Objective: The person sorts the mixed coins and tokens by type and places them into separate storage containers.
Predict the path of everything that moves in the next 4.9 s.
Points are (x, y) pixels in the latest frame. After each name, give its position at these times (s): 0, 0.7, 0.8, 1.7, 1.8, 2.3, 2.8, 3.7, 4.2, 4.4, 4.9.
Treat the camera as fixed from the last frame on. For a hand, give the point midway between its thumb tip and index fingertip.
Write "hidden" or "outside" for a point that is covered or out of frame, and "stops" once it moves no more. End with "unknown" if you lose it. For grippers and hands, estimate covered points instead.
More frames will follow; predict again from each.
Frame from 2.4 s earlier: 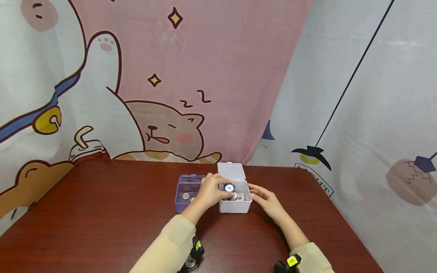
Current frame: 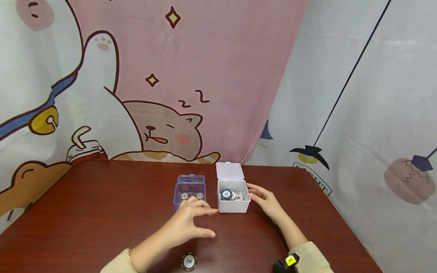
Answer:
black poker chip: (189, 262) (189, 262) (189, 262) (189, 262) (189, 262) (188, 263) (189, 258) (205, 228) (213, 212) (216, 207) (223, 193)
left hand: (221, 225) (208, 253) (206, 256) (197, 266) (197, 266) (196, 268) (197, 264) (214, 232) (222, 216) (225, 210) (231, 194)

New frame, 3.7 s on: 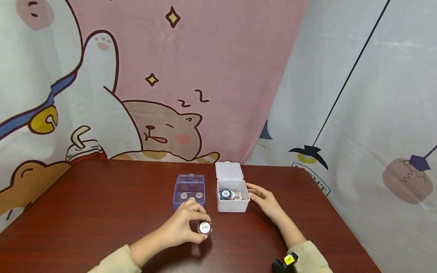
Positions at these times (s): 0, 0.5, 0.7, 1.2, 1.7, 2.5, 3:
black poker chip: (205, 227) (212, 212) (215, 207) (222, 193) (226, 189) (226, 190) (226, 195)
left hand: (213, 232) (221, 215) (224, 209) (230, 194) (234, 189) stops

